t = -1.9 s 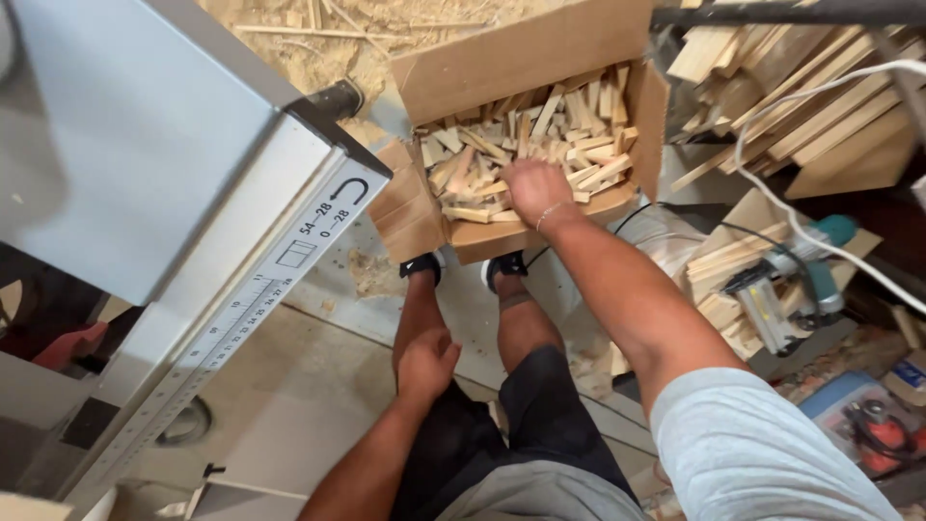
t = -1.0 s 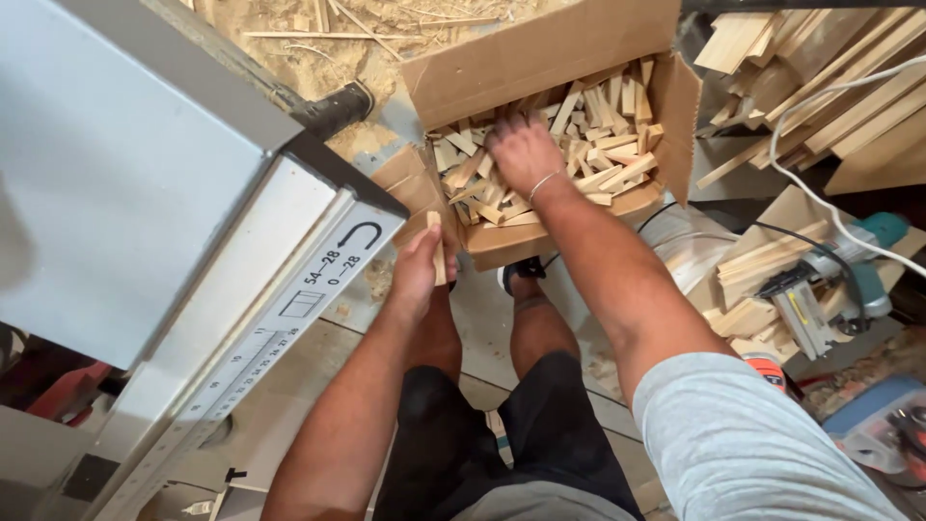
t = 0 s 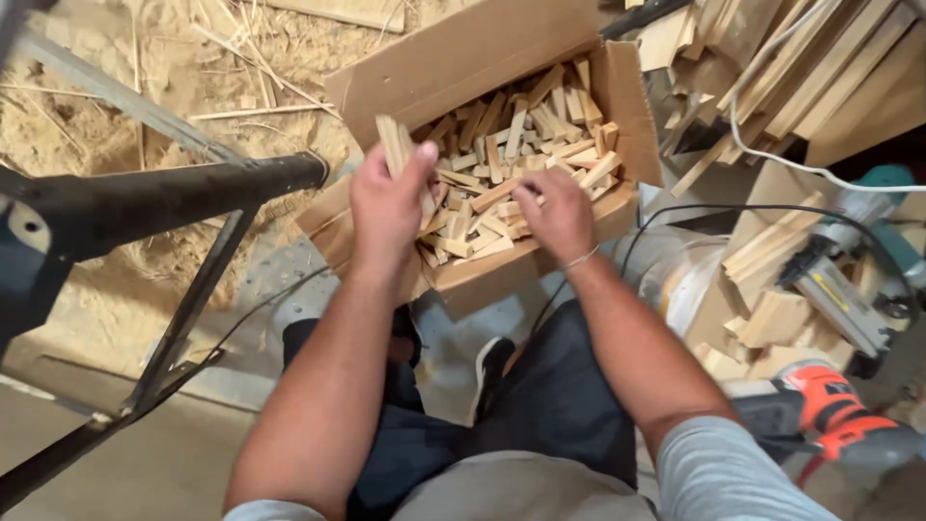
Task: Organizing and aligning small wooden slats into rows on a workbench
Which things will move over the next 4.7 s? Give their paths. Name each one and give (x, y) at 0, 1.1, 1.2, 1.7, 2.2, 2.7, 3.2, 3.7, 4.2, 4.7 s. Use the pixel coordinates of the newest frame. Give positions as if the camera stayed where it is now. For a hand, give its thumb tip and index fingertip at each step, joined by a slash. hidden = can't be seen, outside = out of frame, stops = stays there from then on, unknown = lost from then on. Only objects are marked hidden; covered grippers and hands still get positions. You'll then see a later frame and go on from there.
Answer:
bunch of wooden slats: (401, 156) (404, 160) (414, 157) (385, 165) (399, 170) (372, 168) (452, 192) (454, 182) (456, 173) (459, 164)
left hand: (431, 148)/(415, 159) (423, 153)/(423, 136) (431, 152)/(433, 137) (398, 161)/(403, 137) (408, 156)/(412, 145) (379, 154)/(385, 140) (456, 215)/(461, 214) (487, 233)/(474, 207) (482, 209)/(477, 187) (484, 156)/(466, 134)
right hand: (516, 190)/(521, 186) (427, 204)/(443, 207) (438, 207)/(441, 193) (500, 227)/(478, 187) (515, 158)/(523, 146) (492, 164)/(492, 159) (506, 207)/(500, 197) (517, 190)/(514, 188) (545, 188)/(542, 176) (469, 165)/(453, 149)

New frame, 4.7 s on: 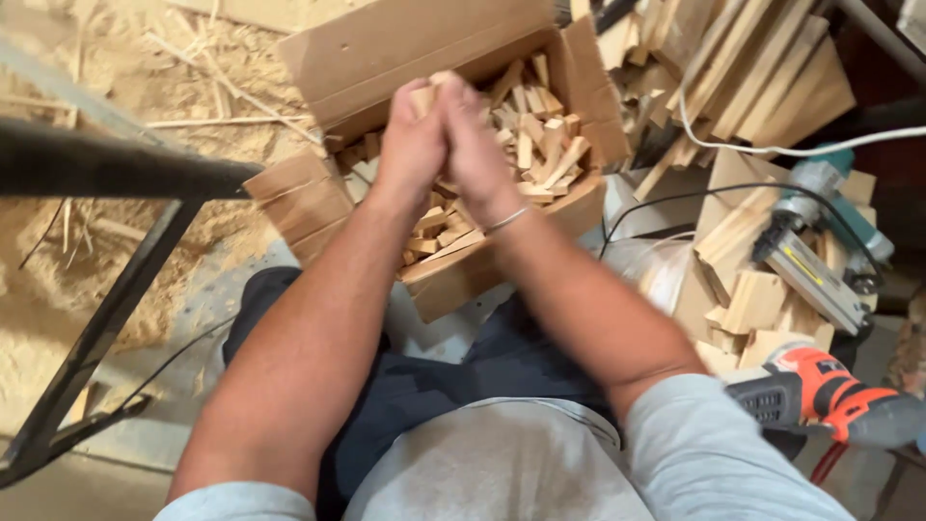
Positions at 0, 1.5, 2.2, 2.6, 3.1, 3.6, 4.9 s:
bunch of wooden slats: (427, 98) (477, 120) (374, 99) (387, 114) (415, 134) (375, 104) (363, 102)
left hand: (454, 86)/(434, 81) (482, 74)/(482, 85) (390, 55)/(363, 30) (406, 69)/(375, 43) (390, 52)/(392, 54) (398, 70)/(356, 25) (390, 73)/(363, 36)
right hand: (438, 77)/(420, 81) (497, 109)/(482, 85) (477, 172)/(498, 167) (473, 91)/(479, 90) (427, 174)/(426, 153) (532, 96)/(526, 101) (487, 115)/(520, 75)

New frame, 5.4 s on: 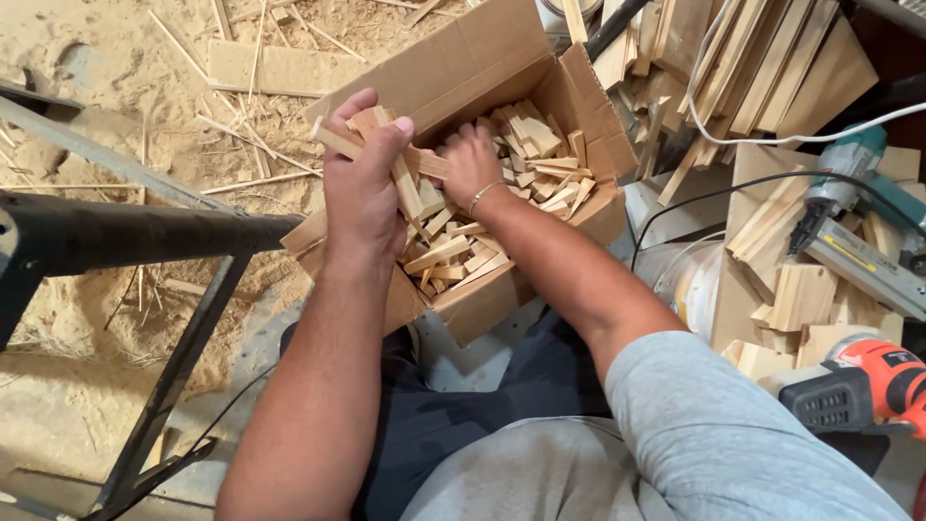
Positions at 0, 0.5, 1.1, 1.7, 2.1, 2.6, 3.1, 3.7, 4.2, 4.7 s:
bunch of wooden slats: (388, 156) (386, 147) (381, 148) (384, 144) (391, 147) (393, 150) (391, 151) (379, 157) (419, 194) (467, 487)
handful of pale wooden slats: hidden hidden hidden (473, 178) (459, 193) (453, 204) (454, 213) (486, 168) (534, 127) (633, 172)
left hand: (406, 123)/(378, 97) (404, 117)/(378, 91) (399, 117)/(373, 91) (405, 114)/(377, 86) (406, 114)/(373, 88) (409, 120)/(373, 92) (404, 119)/(371, 93) (391, 131)/(359, 105) (448, 187)/(419, 153) (512, 452)/(471, 366)
right hand: (436, 164)/(448, 167) (521, 149)/(529, 109) (489, 168)/(503, 141) (479, 214)/(479, 181) (460, 242)/(468, 189) (469, 250)/(467, 196) (470, 250)/(464, 203) (471, 203)/(481, 160) (532, 119)/(514, 130) (654, 184)/(574, 209)

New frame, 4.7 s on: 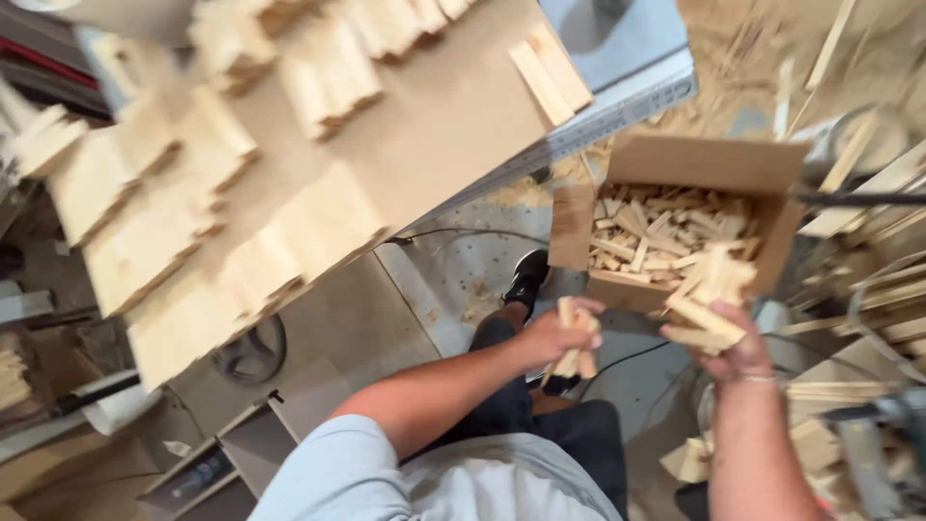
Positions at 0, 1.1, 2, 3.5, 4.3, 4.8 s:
bunch of wooden slats: (574, 340) (200, 317) (83, 241) (136, 203) (162, 184) (187, 194)
handful of pale wooden slats: (712, 297) (366, 211) (249, 171) (284, 169) (228, 178) (250, 193)
left hand: (599, 339)/(602, 311) (145, 303)/(176, 262) (42, 253)/(36, 207) (103, 238)/(26, 181) (148, 203)/(139, 175) (147, 198)/(148, 171)
right hand: (713, 305)/(681, 293) (279, 238)/(290, 204) (195, 218)/(137, 117) (237, 207)/(255, 167) (165, 218)/(170, 215) (461, 184)/(459, 165)

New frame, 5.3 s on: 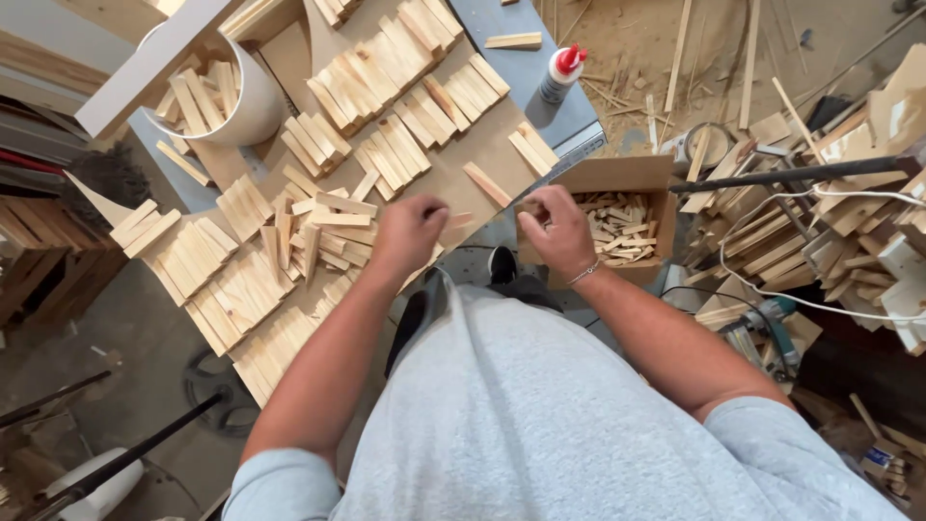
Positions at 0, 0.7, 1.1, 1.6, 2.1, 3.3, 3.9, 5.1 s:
pinkish wooden slat: (454, 221) (475, 196) (474, 186) (480, 190) stops
tan wooden slat: hidden hidden hidden hidden (267, 254) (244, 303) (445, 320) (457, 207)
left hand: (449, 213)/(451, 209) (499, 228)/(483, 194) (502, 206)/(483, 190) (499, 221)/(479, 194) (286, 268)/(266, 263) (255, 314)/(231, 296) (438, 335)/(437, 322) (473, 219)/(466, 226)
right hand: (523, 212)/(528, 200) (505, 203)/(504, 193) (506, 200)/(504, 196) (505, 201)/(501, 192) (435, 226)/(429, 215) (298, 203)/(303, 212) (525, 197)/(529, 188) (544, 193)/(543, 189)

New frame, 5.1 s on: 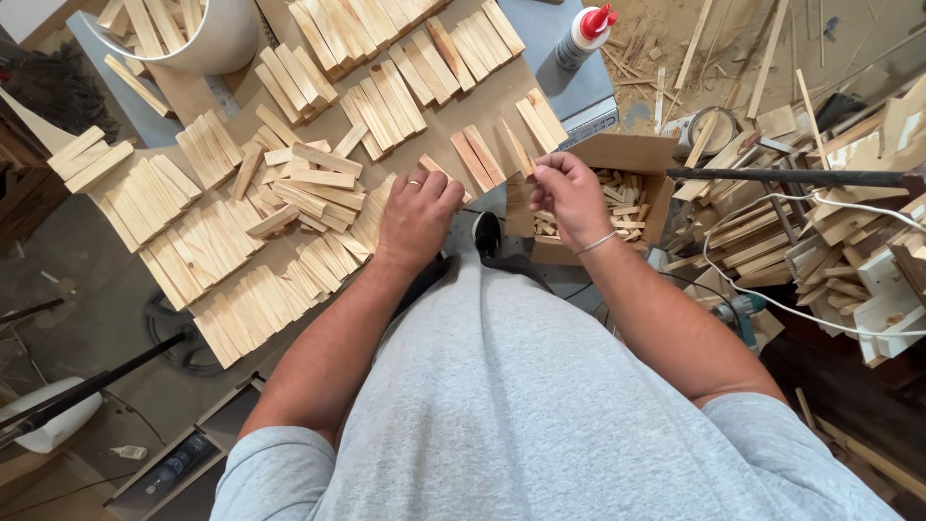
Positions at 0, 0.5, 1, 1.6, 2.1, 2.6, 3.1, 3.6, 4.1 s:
pale slat with orange knot: (515, 149) (504, 144) (495, 145) (495, 150) (495, 150) (495, 150) (495, 150) (499, 144) (499, 142)
tan wooden slat: (441, 177) (445, 171) (455, 167) (459, 168) (461, 181) (456, 171) (454, 170) (464, 158) (466, 162)
left hand: (458, 191)/(450, 198) (466, 192)/(452, 195) (470, 205)/(460, 186) (467, 185)/(456, 177) (462, 191)/(449, 194) (450, 184)/(443, 179) (477, 211)/(464, 174) (494, 196)/(482, 161) (496, 195)/(483, 162)
right hand: (538, 170)/(538, 166) (517, 175)/(521, 166) (509, 173)/(502, 162) (522, 185)/(521, 183) (472, 205)/(474, 221) (472, 198)/(483, 194) (512, 173)/(514, 158) stops

